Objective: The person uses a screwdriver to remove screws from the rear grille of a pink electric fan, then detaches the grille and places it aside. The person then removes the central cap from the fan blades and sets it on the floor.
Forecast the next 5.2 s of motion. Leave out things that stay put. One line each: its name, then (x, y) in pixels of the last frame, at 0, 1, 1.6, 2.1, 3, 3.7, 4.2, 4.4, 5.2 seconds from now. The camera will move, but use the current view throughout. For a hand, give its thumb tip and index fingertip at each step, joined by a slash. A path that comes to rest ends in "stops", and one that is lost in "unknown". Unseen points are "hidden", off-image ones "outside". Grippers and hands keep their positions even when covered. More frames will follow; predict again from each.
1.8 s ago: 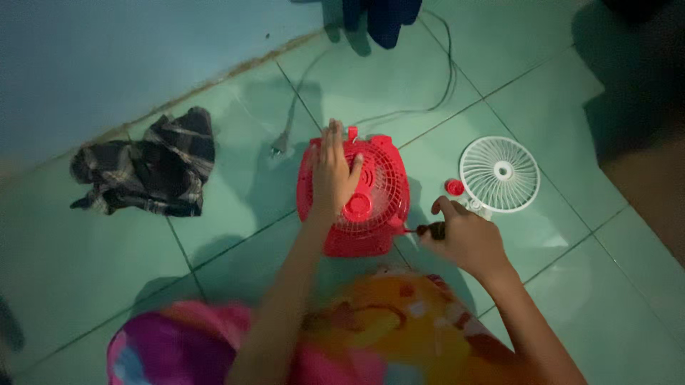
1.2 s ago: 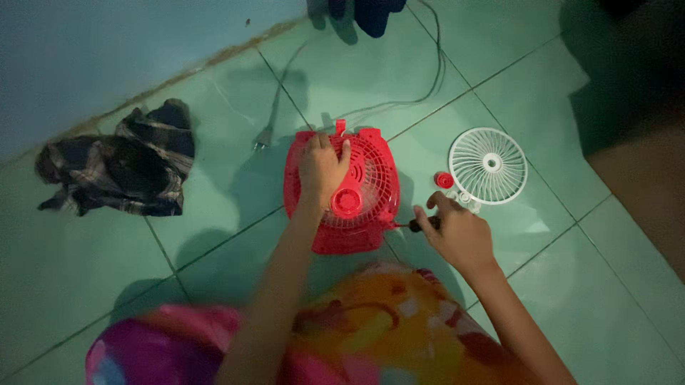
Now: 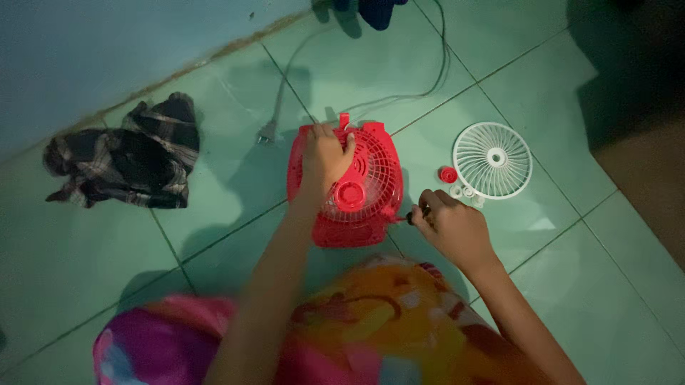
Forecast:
left hand: (351, 137)/(327, 129) (349, 157)/(332, 130) (345, 160)/(336, 130) (370, 170)/(356, 138) (381, 174)/(360, 146) (384, 174)/(368, 140) (381, 160)/(370, 123) (380, 161)/(366, 127) (378, 159)/(358, 124)
right hand: (414, 209)/(426, 208) (429, 208)/(443, 201) (418, 218)/(438, 200) (414, 210)/(429, 198) (420, 218)/(434, 191) (424, 203)/(441, 216) (419, 212)/(438, 176) (425, 202)/(442, 186) (433, 207)/(451, 208)

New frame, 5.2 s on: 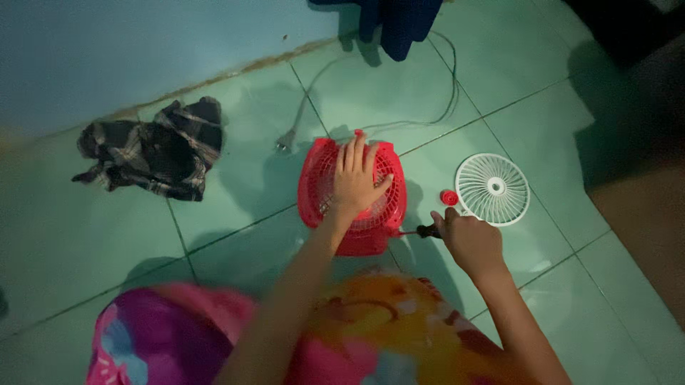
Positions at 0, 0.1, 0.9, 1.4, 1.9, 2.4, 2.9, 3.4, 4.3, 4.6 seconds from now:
right hand: (439, 224)/(456, 227) (432, 230)/(446, 218) (429, 221)/(444, 218) (437, 225)/(451, 213) (436, 225)/(452, 221) (428, 222)/(447, 221) (419, 230)/(434, 214) (407, 234)/(425, 218) (422, 237)/(431, 214) (438, 221)/(450, 204)

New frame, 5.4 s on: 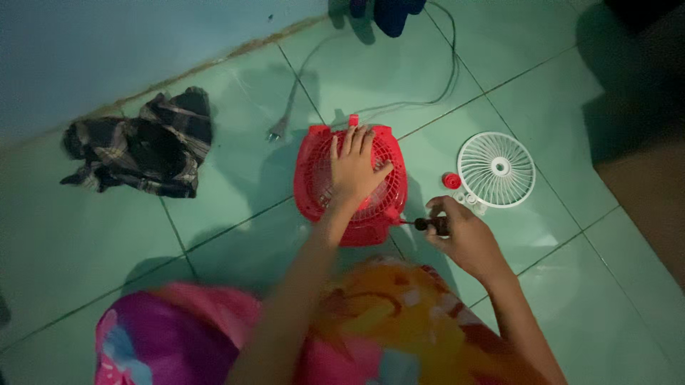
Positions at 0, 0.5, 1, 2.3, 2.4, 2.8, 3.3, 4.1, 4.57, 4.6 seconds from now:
black and yellow screwdriver: (430, 225) (433, 226) (432, 221) (431, 211) (431, 210) (429, 211) (429, 214) (431, 220) stops
left hand: (390, 164)/(370, 130) (390, 162)/(371, 129) (390, 163)/(369, 130) (394, 166)/(381, 117) (394, 164)/(381, 118) (390, 165)/(380, 136) stops
right hand: (429, 229)/(432, 208) (442, 212)/(449, 220) (434, 236)/(435, 206) (425, 209)/(443, 200) (423, 212)/(444, 201) (423, 215)/(440, 206) (424, 208)/(440, 214) (430, 206)/(446, 219) (430, 214)/(446, 216) (430, 214)/(445, 216)

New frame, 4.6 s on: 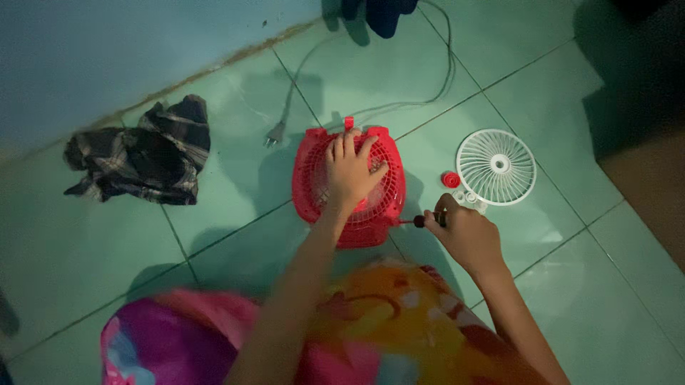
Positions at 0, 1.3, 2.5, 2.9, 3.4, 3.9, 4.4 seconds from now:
right hand: (426, 216)/(442, 217) (422, 224)/(442, 228) (417, 219)/(435, 209) (423, 212)/(441, 208) (424, 215)/(442, 215) (425, 216)/(444, 213) (417, 237)/(427, 207)

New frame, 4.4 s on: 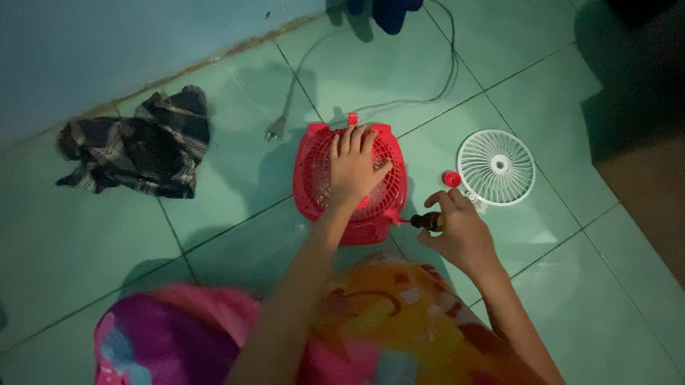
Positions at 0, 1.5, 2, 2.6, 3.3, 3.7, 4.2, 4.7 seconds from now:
black and yellow screwdriver: (425, 221) (426, 219) (437, 218) (470, 221) (471, 222) (469, 236) (485, 248) (464, 243)
small metal screw: hidden hidden hidden (408, 214) (414, 214) (414, 222) (434, 233) (413, 223)
left hand: (388, 162)/(372, 130) (391, 163)/(372, 121) (389, 162)/(369, 130) (405, 223)/(398, 191) (410, 219)/(411, 211) (409, 226)/(410, 218) (430, 234)/(426, 232) (410, 228)/(406, 221)
right hand: (421, 237)/(431, 208) (420, 215)/(443, 194) (439, 226)/(451, 204) (488, 225)/(493, 213) (498, 228)/(495, 213) (491, 231)/(478, 233) (508, 243)/(499, 251) (486, 242)/(478, 247)

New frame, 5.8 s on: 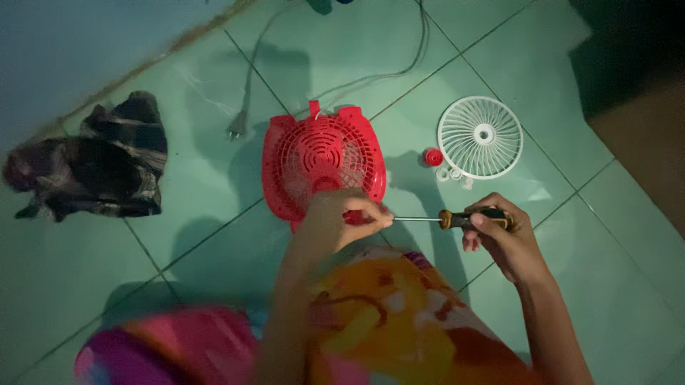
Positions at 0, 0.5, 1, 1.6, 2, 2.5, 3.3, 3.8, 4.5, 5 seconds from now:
black and yellow screwdriver: (456, 219) (468, 215) (443, 224) (450, 233) stops
pink electric fan: (323, 171) (323, 171) (323, 171) (323, 171) (323, 171) (323, 171) (323, 171) (325, 183) (329, 192) (328, 199)
small metal screw: (392, 218) (351, 199) (379, 210) (425, 232) (425, 229) hidden hidden hidden hidden hidden
left hand: (386, 224)/(384, 216) (348, 202)/(343, 199) (376, 214)/(370, 202) (422, 238)/(407, 228) (425, 242)/(411, 229) (317, 200)/(307, 193) (293, 226)/(277, 213) (292, 228)/(273, 211) (284, 229)/(278, 223) (282, 237)/(259, 205)
right hand: (476, 215)/(475, 217) (477, 229)/(486, 220) (444, 232)/(460, 215) (430, 230)/(420, 235) (433, 235)/(428, 229) (504, 200)/(512, 200) (430, 218)/(432, 204) (381, 226)/(388, 211) (386, 230)/(393, 194) (396, 242)/(396, 202)

